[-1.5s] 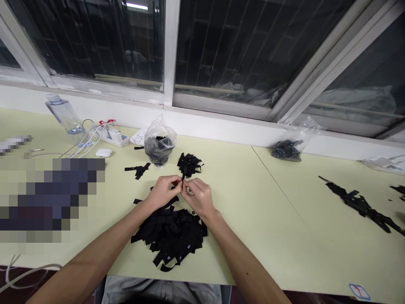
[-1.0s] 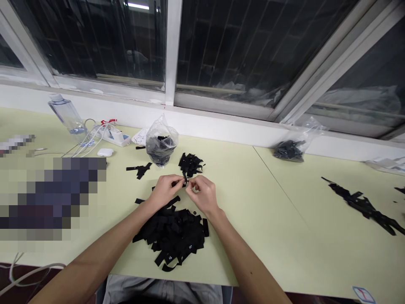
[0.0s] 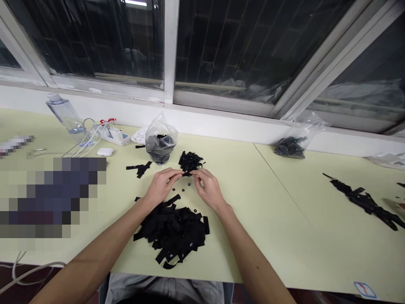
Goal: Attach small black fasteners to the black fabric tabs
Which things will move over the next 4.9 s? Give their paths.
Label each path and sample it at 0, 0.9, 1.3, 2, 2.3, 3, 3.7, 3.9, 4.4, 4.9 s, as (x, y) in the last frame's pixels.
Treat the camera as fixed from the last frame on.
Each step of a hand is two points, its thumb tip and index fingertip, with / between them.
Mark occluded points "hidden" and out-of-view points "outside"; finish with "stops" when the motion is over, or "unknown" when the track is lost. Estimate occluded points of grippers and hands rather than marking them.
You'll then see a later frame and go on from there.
black fabric tab: (186, 174) (183, 180) (181, 179) (177, 174) (175, 173) (176, 175) (178, 177) stops
small black fastener: hidden hidden hidden (187, 186) (186, 180) (186, 178) stops
left hand: (180, 175)/(185, 174) (179, 175)/(185, 175) (184, 181)/(186, 179) (180, 175)/(181, 174) (181, 174)/(182, 175) (181, 177)/(177, 182) (183, 179)/(179, 183) (184, 180)/(180, 183) (184, 182)/(182, 184) (186, 181)/(186, 182)
right hand: (197, 178)/(189, 174) (194, 177)/(189, 178) (191, 181)/(188, 183) (188, 185)/(188, 187) (186, 182)/(186, 183) (187, 179)/(187, 178) (189, 178)/(186, 176) (189, 178)/(187, 178) (188, 177)/(187, 177) (192, 179)/(185, 178)

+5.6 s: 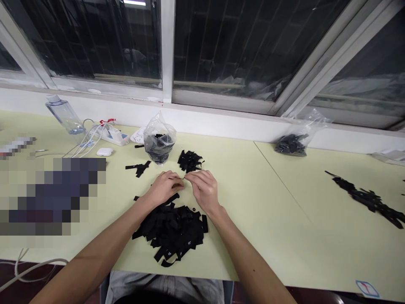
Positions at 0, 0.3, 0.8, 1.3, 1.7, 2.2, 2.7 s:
left hand: (184, 187)/(186, 188) (184, 187)/(182, 189) (183, 187)/(184, 188) (183, 188)/(183, 187) (172, 172)/(176, 174) (182, 176)/(184, 177) (183, 176)/(185, 176)

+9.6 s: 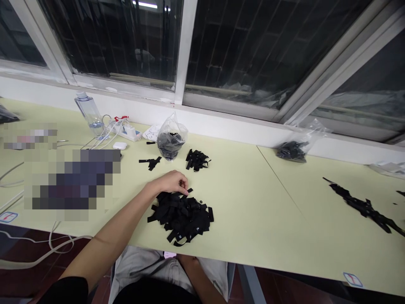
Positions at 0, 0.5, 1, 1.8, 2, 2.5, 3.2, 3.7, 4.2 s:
black fabric tab: (189, 191) (189, 191) (189, 191) (191, 175) (191, 172) (192, 174) stops
left hand: (189, 197)/(186, 193) (189, 197)/(186, 193) (189, 197)/(186, 193) (192, 178)/(190, 178) (191, 176)/(189, 175) (191, 177)/(186, 174) (191, 175)/(195, 172) stops

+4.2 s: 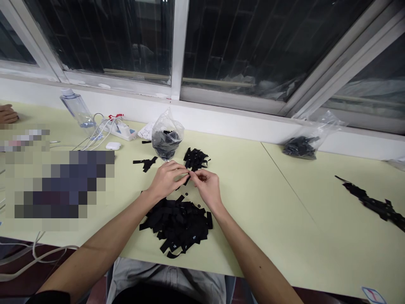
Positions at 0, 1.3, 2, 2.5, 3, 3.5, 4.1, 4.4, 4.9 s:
black fabric tab: (188, 178) (189, 173) (189, 174) (189, 176) (190, 171) (181, 171) (179, 180) (182, 181) (178, 178)
left hand: (188, 176)/(191, 174) (187, 174)/(191, 175) (187, 176)/(190, 177) (189, 176)/(191, 178) (190, 170)/(189, 175) (186, 171)/(188, 175) (189, 184)/(187, 185) (188, 183)/(191, 184) (187, 179)/(190, 183)
right hand: (192, 172)/(191, 179) (193, 177)/(188, 174) (192, 178)/(188, 178) (191, 177)/(191, 181) (194, 174)/(193, 180) (198, 176)/(196, 179) (196, 182)/(195, 186) (195, 181)/(191, 183) (189, 180)/(190, 183)

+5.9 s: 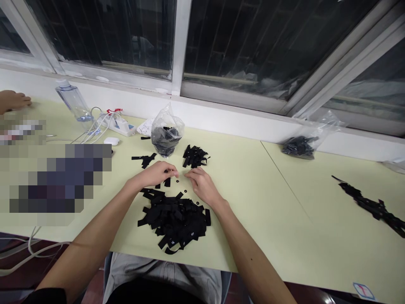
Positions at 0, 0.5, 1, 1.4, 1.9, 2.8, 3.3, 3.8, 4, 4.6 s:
black fabric tab: (161, 162) (152, 155) (159, 159) (173, 166) (182, 164) (183, 171) (185, 175) stops
black fabric tab: (167, 182) (167, 182) (168, 191) (168, 192) (168, 192) (168, 192) hidden hidden hidden hidden
left hand: (179, 173)/(178, 179) (154, 141)/(161, 143) (160, 147)/(167, 153) (177, 157)/(176, 167) (183, 169)/(187, 159) (188, 174)/(190, 161) (190, 177)/(193, 163) stops
right hand: (193, 178)/(183, 177) (178, 182)/(166, 171) (176, 187)/(159, 183) (195, 176)/(190, 174) (196, 176)/(193, 179) (191, 171)/(191, 171) stops

